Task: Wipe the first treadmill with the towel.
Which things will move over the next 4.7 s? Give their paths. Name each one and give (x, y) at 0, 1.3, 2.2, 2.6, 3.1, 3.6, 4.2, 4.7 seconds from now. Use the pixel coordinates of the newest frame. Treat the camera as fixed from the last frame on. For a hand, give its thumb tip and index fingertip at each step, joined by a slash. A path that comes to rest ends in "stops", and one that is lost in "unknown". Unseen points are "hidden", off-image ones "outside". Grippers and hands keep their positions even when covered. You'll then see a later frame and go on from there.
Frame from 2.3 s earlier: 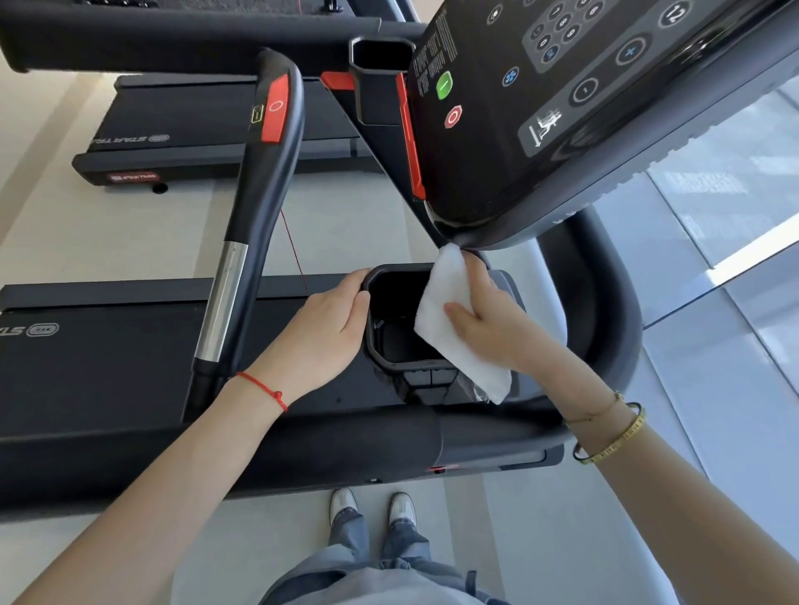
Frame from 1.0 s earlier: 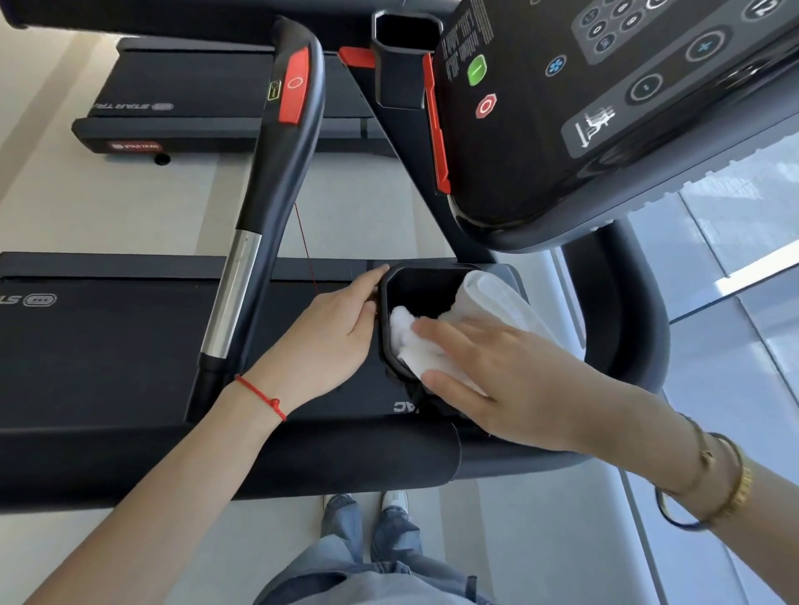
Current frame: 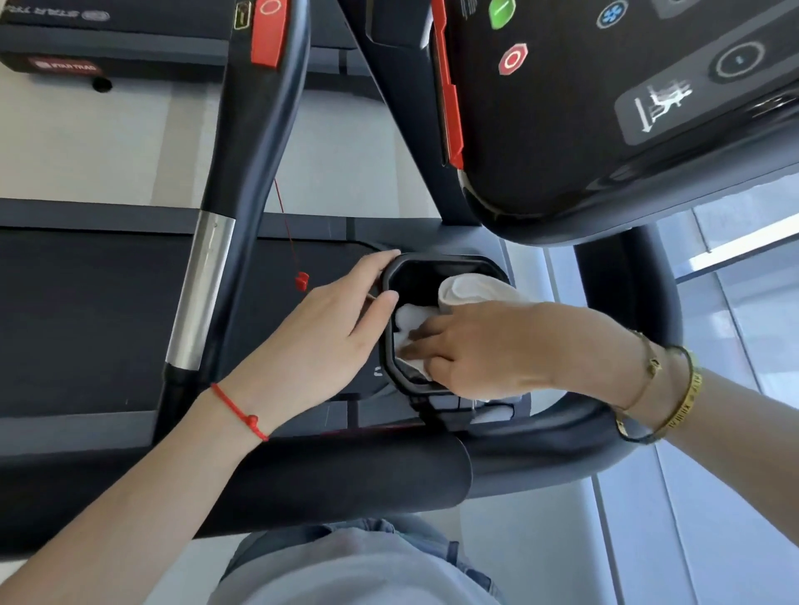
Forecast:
white towel: (456, 322) (476, 345) (466, 340) (452, 363) (455, 359) (464, 310) (468, 359) (481, 371)
right hand: (419, 354)/(398, 349) (452, 405)/(423, 361) (458, 366)/(466, 379) (412, 375)/(447, 397) (438, 407)/(430, 370) (466, 349)/(473, 326) (398, 363)/(433, 377) (438, 387)/(438, 395)

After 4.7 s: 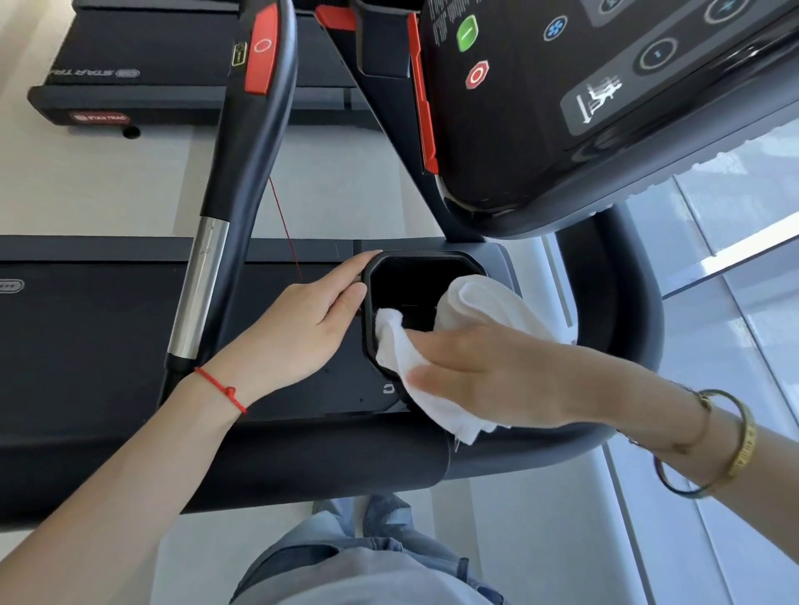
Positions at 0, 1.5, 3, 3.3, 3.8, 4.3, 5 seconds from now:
white towel: (456, 353) (418, 328) (409, 284) (433, 290) (448, 289) (482, 330) (475, 330)
left hand: (361, 280)/(386, 241) (332, 286)/(375, 247) (363, 294)/(382, 253) (363, 293)/(382, 247) (364, 293)/(381, 246) (366, 292)/(381, 245) (269, 269)/(273, 219)
right hand: (412, 365)/(419, 380) (364, 289)/(378, 326) (410, 315)/(399, 264) (443, 336)/(413, 302) (421, 337)/(428, 328) (440, 341)/(439, 350) (446, 362)/(438, 313)

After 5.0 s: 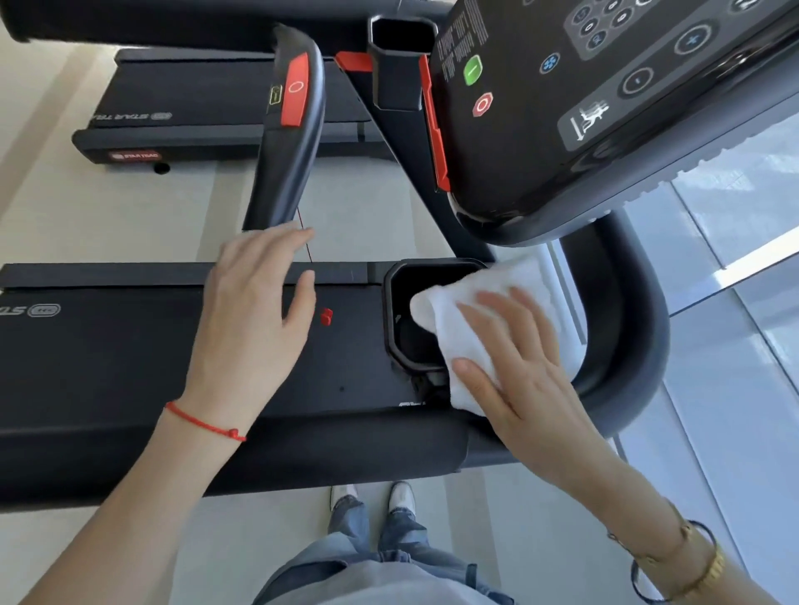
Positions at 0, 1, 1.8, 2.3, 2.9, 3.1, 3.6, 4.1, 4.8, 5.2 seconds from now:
white towel: (487, 324) (493, 320) (495, 330) (482, 334) (473, 270) (473, 270) (482, 325) (483, 328) (435, 369) (425, 330)
left hand: (302, 273)/(306, 230) (302, 289)/(253, 214) (399, 275)/(416, 259) (395, 276)/(415, 260) (399, 282)/(414, 253) (400, 283)/(417, 255) (400, 286)/(422, 255) (389, 284)/(400, 247) (352, 292)/(385, 282) (333, 287)/(351, 263)
right hand: (461, 353)/(452, 311) (473, 307)/(487, 308) (479, 300)/(474, 335) (475, 278)/(461, 288) (441, 259)/(422, 289) (452, 258)/(429, 282) (459, 336)/(502, 279) (472, 352)/(500, 290) (390, 418)/(373, 351) (358, 347)/(344, 297)

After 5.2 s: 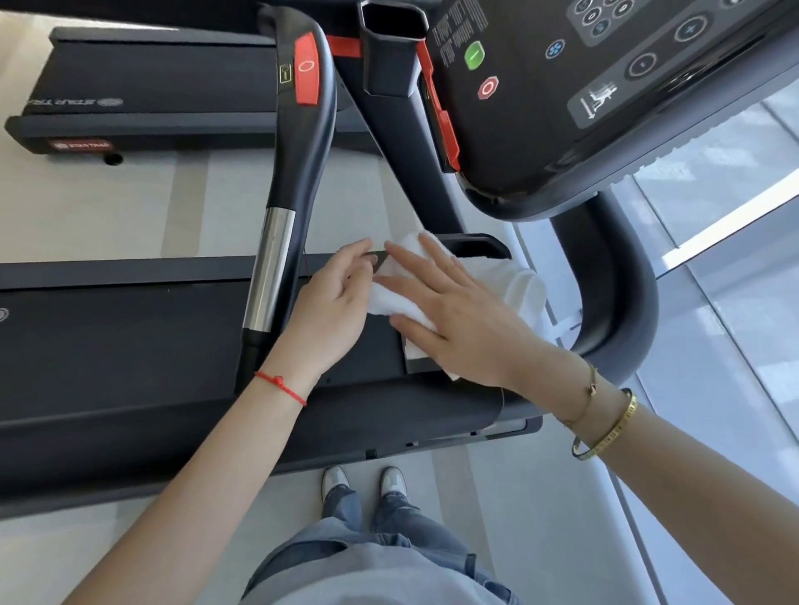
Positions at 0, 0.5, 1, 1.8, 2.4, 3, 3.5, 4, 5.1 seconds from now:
white towel: (456, 297) (468, 328) (524, 425) (579, 393) (527, 405) (390, 419) (239, 449) (20, 484) outside
left hand: (363, 260)/(376, 237) (383, 317)/(395, 298) (384, 368)/(376, 399) (374, 370)/(366, 428) (373, 386)/(364, 398) (126, 430)/(150, 402) outside outside outside
right hand: (394, 316)/(374, 270) (444, 364)/(437, 288) (486, 478)/(467, 387) (552, 400)/(548, 360) (490, 422)/(484, 375) (322, 426)/(331, 412) (152, 474)/(213, 379) outside outside

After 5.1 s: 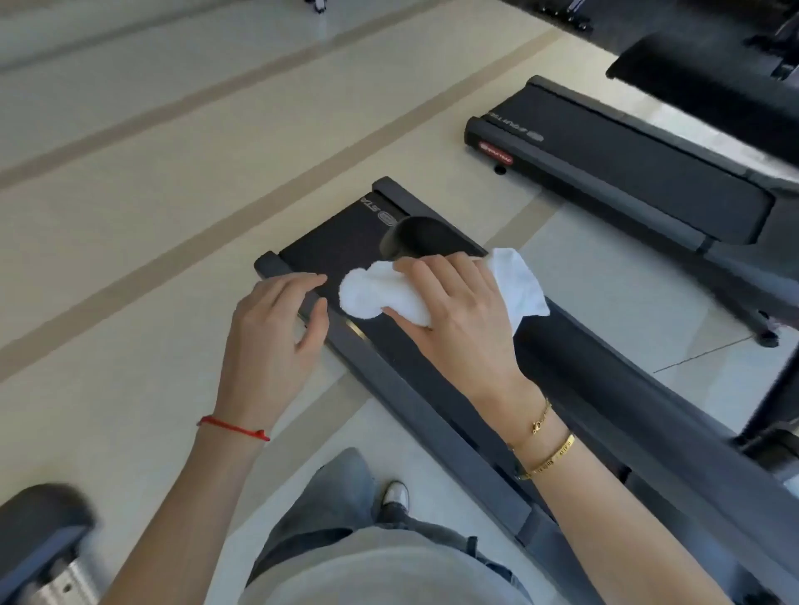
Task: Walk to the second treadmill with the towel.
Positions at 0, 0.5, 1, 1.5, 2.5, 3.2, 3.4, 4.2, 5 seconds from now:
white towel: (439, 289) (282, 276) (137, 191) (110, 105) outside outside outside outside outside
left hand: (315, 307)/(320, 284) (145, 297)/(149, 283) outside outside outside outside outside outside outside
right hand: (396, 286)/(407, 271) (247, 284)/(256, 264) (100, 196)/(113, 181) (79, 103)/(93, 94) outside outside outside outside outside

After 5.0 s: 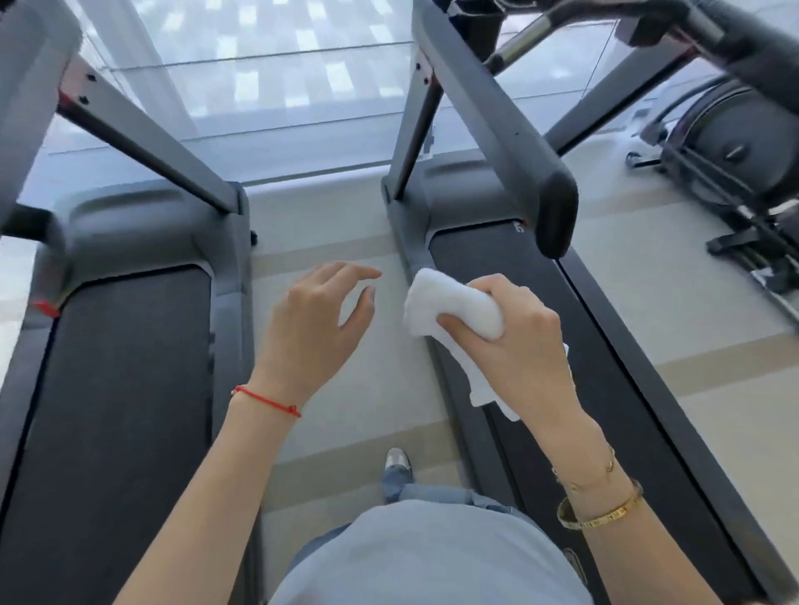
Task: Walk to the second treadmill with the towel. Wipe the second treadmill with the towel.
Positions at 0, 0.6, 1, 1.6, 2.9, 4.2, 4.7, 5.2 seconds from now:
white towel: (472, 332) (550, 110) (529, 144) (517, 160) (469, 80) (525, 153) (537, 170) (548, 187)
left hand: (365, 288)/(372, 276) (469, 101)/(480, 98) (499, 78)/(511, 84) (491, 87)/(502, 101) (457, 28)/(444, 47) (506, 86)/(501, 106) (515, 100)/(486, 109) (515, 100)/(488, 112)
right hand: (441, 315)/(463, 300) (548, 82)/(568, 90) (542, 109)/(554, 137) (521, 130)/(544, 147) (481, 48)/(480, 77) (534, 127)/(541, 145) (546, 142)/(542, 168) (576, 166)/(555, 187)

